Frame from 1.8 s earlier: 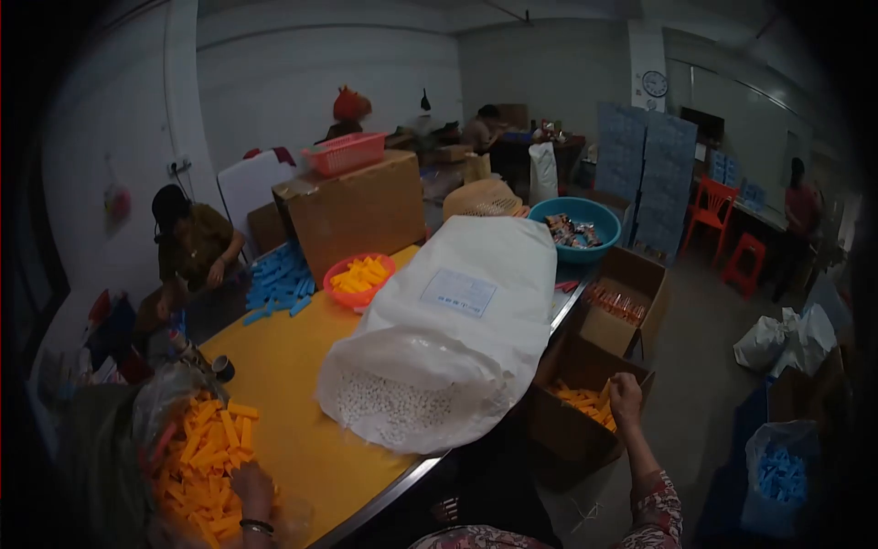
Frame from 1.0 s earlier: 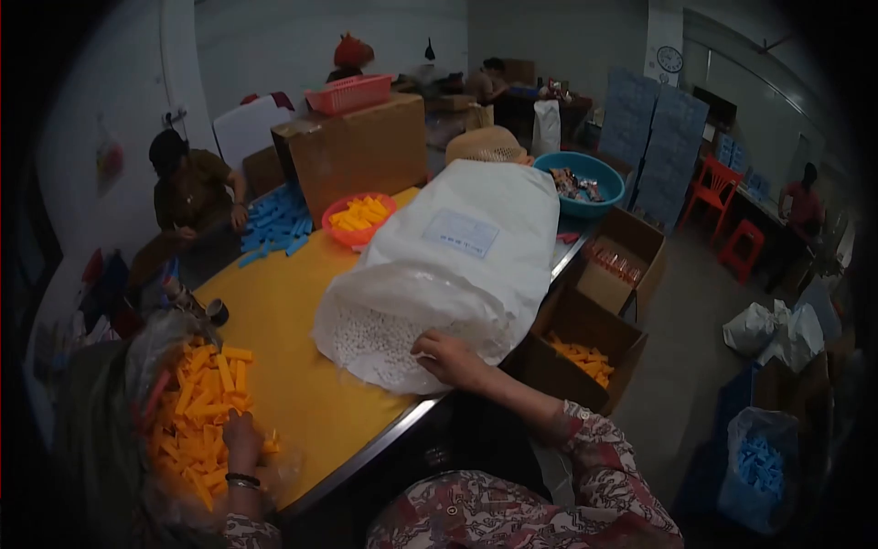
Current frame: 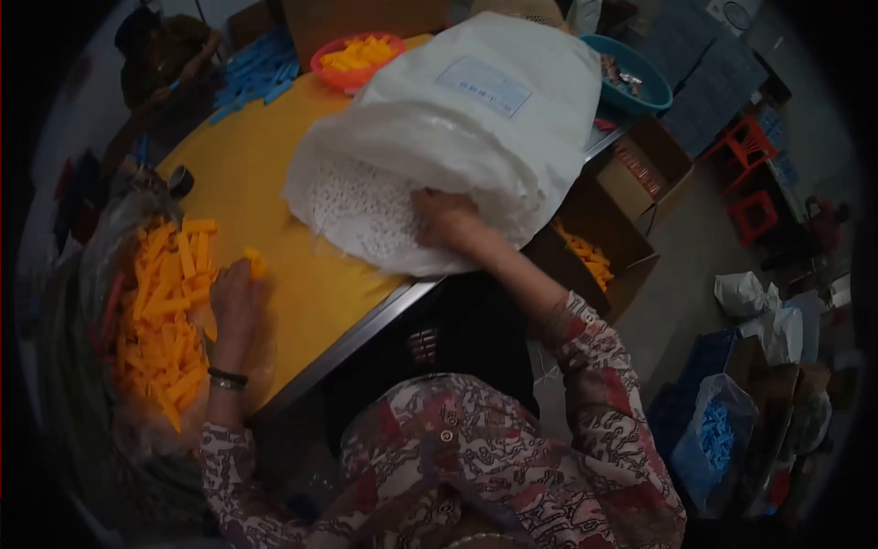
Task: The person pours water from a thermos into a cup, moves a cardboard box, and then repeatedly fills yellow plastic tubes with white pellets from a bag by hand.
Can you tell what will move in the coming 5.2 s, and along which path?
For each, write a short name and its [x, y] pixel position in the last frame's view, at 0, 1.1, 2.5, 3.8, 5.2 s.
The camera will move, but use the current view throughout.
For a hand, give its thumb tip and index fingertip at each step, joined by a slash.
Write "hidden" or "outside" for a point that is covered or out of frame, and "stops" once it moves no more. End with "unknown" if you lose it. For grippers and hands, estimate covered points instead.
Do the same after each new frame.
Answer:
yellow plastic tube: [252, 262] [377, 207] [364, 217] [581, 236] hidden
left hand: [256, 282]/[251, 267] [386, 218]/[382, 199] [373, 234]/[373, 212] [240, 323]/[244, 300] [408, 225]/[409, 205]
right hand: [424, 240]/[419, 203] [394, 194]/[390, 179] [381, 198]/[380, 190] [604, 227]/[604, 221] [399, 232]/[398, 222]

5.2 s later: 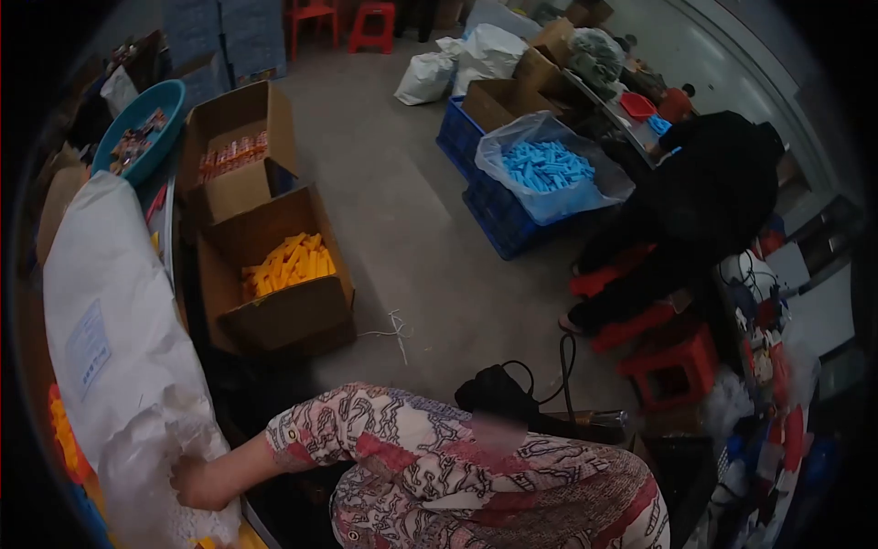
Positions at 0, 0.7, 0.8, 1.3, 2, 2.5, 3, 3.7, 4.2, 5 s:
yellow plastic tube: hidden [189, 509] [189, 509] [182, 544] outside outside outside outside outside outside
left hand: [200, 498]/[184, 488] [197, 515]/[181, 499] [200, 512]/[182, 502] [197, 530]/[180, 528] [202, 547]/[183, 541] [211, 548]/[188, 540] outside outside outside outside
right hand: [207, 502]/[199, 498] [190, 495]/[189, 491] [191, 497]/[193, 490] [178, 531]/[172, 524] [183, 529]/[178, 526] outside [184, 535]/[178, 534] [198, 544]/[192, 541] outside outside

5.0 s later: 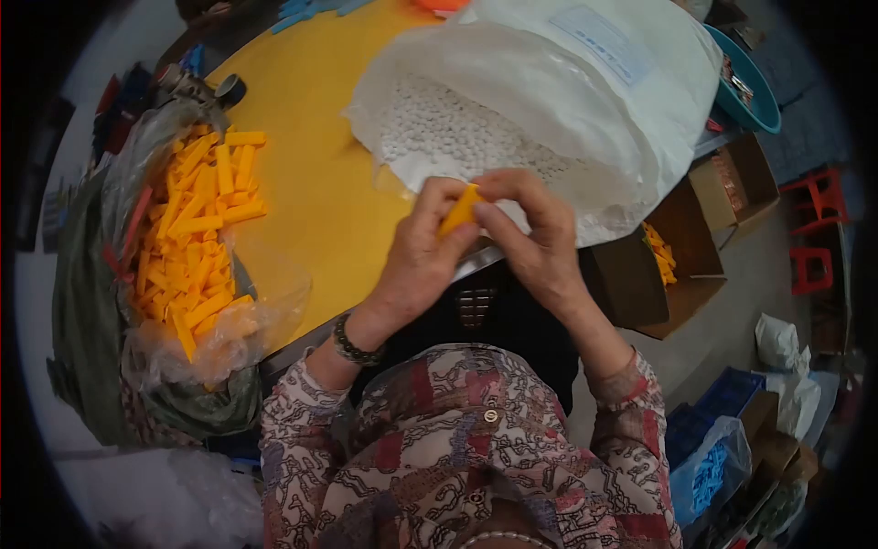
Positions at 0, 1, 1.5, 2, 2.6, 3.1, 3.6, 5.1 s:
yellow plastic tube: [244, 211] [315, 213] [375, 200] [466, 178] [467, 153] [461, 153] [458, 152] [453, 148]
left hand: [478, 225]/[473, 195] [316, 227]/[317, 210] [370, 211]/[373, 181] [452, 181]/[449, 169] [466, 159]/[467, 141] [471, 163]/[469, 142] [466, 164]/[465, 138] [455, 162]/[461, 136]
right hand: [485, 212]/[488, 193] [616, 228]/[617, 212] [512, 197]/[514, 170] [495, 176]/[492, 156] [490, 137]/[480, 114] [481, 136]/[469, 124] [470, 129]/[464, 120] [471, 152]/[468, 132]

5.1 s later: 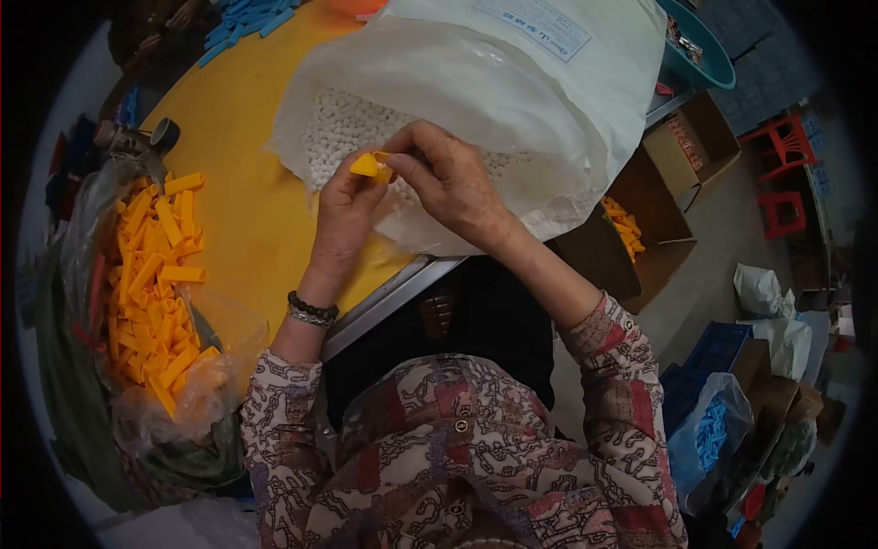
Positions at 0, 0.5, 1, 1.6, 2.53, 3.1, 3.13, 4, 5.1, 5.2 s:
yellow plastic tube: [373, 169] [377, 200] [391, 207] [420, 220] [617, 225] hidden hidden hidden hidden hidden
yellow plastic tube: [169, 222] [169, 222] [169, 222] [169, 222] [169, 222] [165, 205] [166, 203] [352, 240] [393, 153] [390, 156]
left hand: [383, 179]/[386, 150] [362, 194]/[390, 176] [376, 196]/[405, 183] [401, 208]/[408, 211] [250, 225]/[246, 208] [176, 208]/[147, 193] [183, 206]/[155, 192] [354, 251]/[349, 223] [393, 172]/[387, 143] [396, 172]/[388, 144]
right hand: [394, 169]/[388, 147] [388, 184]/[376, 170] [422, 218]/[412, 189] [439, 217]/[438, 191] [653, 229]/[643, 220] [683, 240]/[685, 227] [681, 238]/[684, 224] [384, 233]/[369, 219] [417, 150]/[418, 123] [413, 145]/[414, 123]

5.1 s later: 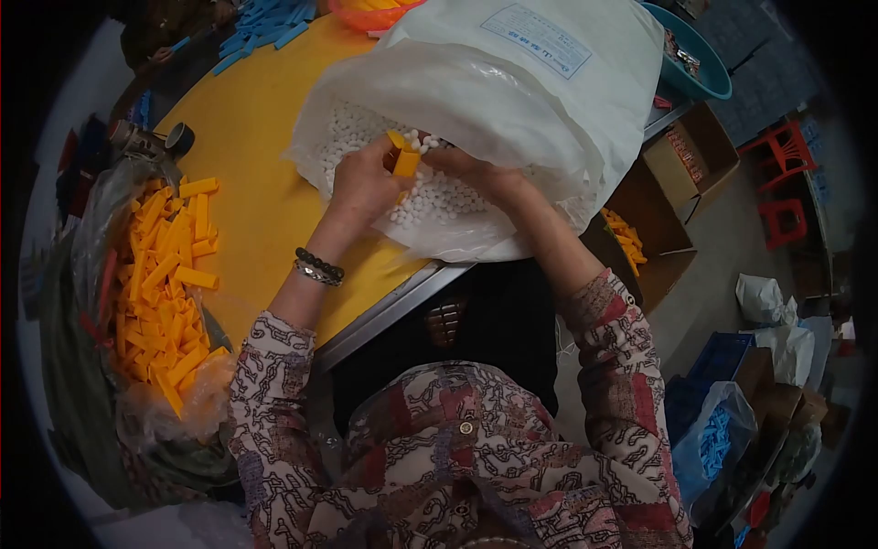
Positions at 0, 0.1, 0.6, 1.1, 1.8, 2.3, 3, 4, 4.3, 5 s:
yellow plastic tube: [405, 165] [403, 168] [396, 176] [395, 181] [399, 176] [406, 183] [396, 182] [412, 209] [449, 242] hidden
yellow plastic tube: [199, 187] [199, 187] [199, 187] [199, 187] [199, 187] [199, 187] [199, 187] [199, 187] [199, 187] [215, 178]
left hand: [405, 183]/[400, 155] [408, 183]/[401, 156] [410, 189]/[402, 163] [404, 198]/[399, 170] [410, 193]/[400, 162] [411, 204]/[402, 180] [404, 205]/[398, 183] [416, 214]/[420, 188] [466, 254]/[454, 212] [208, 186]/[199, 185]
right hand: [429, 162]/[430, 136] [425, 157]/[426, 137] [410, 170]/[401, 153] [410, 165]/[393, 156] [411, 147]/[388, 152] [416, 137]/[398, 123] [423, 138]/[408, 125] [443, 218]/[433, 193] [476, 237]/[476, 207] [675, 236]/[677, 229]

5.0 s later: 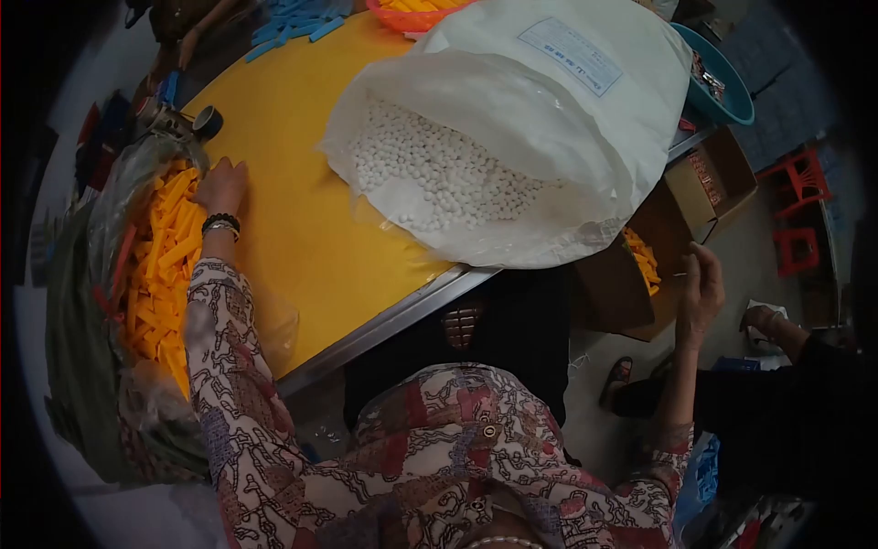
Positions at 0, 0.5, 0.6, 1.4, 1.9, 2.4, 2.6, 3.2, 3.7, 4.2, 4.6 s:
yellow plastic tube: [245, 163] [255, 158] [260, 161] [414, 183] [431, 164] [426, 171] [419, 169] [413, 177] [421, 172] [424, 175] [409, 177]
left hand: [235, 171]/[226, 169] [245, 176]/[240, 168] [252, 176]/[246, 170] [401, 200]/[401, 181] [433, 183]/[427, 164] [433, 187]/[428, 166] [426, 186]/[425, 163] [421, 195]/[425, 172] [426, 192]/[430, 168] [423, 197]/[430, 169] [416, 196]/[421, 171]
right hand: [692, 258]/[694, 251] [417, 155]/[415, 126] [399, 150]/[397, 126] [477, 189]/[483, 150] [449, 173]/[456, 145] [439, 166]/[440, 147] [440, 172]/[439, 155] [445, 174]/[447, 156] [435, 178]/[433, 159] [431, 183]/[425, 161] [443, 174]/[442, 160]

